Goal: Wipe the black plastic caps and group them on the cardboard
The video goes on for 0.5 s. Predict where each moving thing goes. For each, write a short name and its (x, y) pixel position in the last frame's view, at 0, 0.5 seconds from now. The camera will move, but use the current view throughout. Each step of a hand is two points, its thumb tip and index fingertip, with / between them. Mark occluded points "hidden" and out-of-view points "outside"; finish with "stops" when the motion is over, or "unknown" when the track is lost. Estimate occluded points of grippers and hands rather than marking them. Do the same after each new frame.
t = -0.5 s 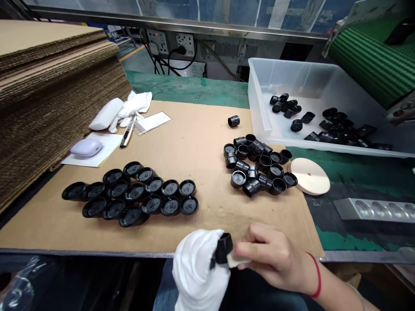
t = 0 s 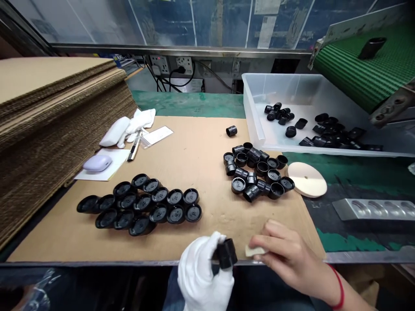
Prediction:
black plastic cap: (226, 254) (239, 271)
cream wedge-shaped wiping pad: (255, 251) (259, 295)
left hand: (222, 248)/(215, 234) (235, 270)/(233, 247)
right hand: (259, 255)/(250, 250) outside/(245, 298)

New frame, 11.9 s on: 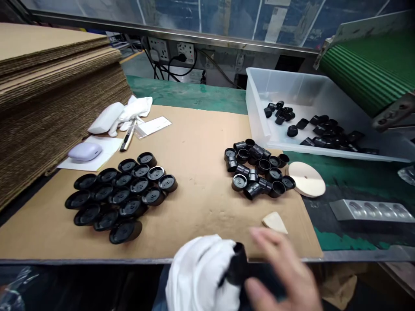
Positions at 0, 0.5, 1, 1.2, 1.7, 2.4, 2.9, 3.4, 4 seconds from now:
black plastic cap: hidden hidden (238, 267) (227, 232) (164, 210) (167, 213) stops
black plastic cap: (252, 190) (252, 190) (252, 190) (252, 190) (251, 192) (235, 272) (238, 269) (237, 264) (226, 252)

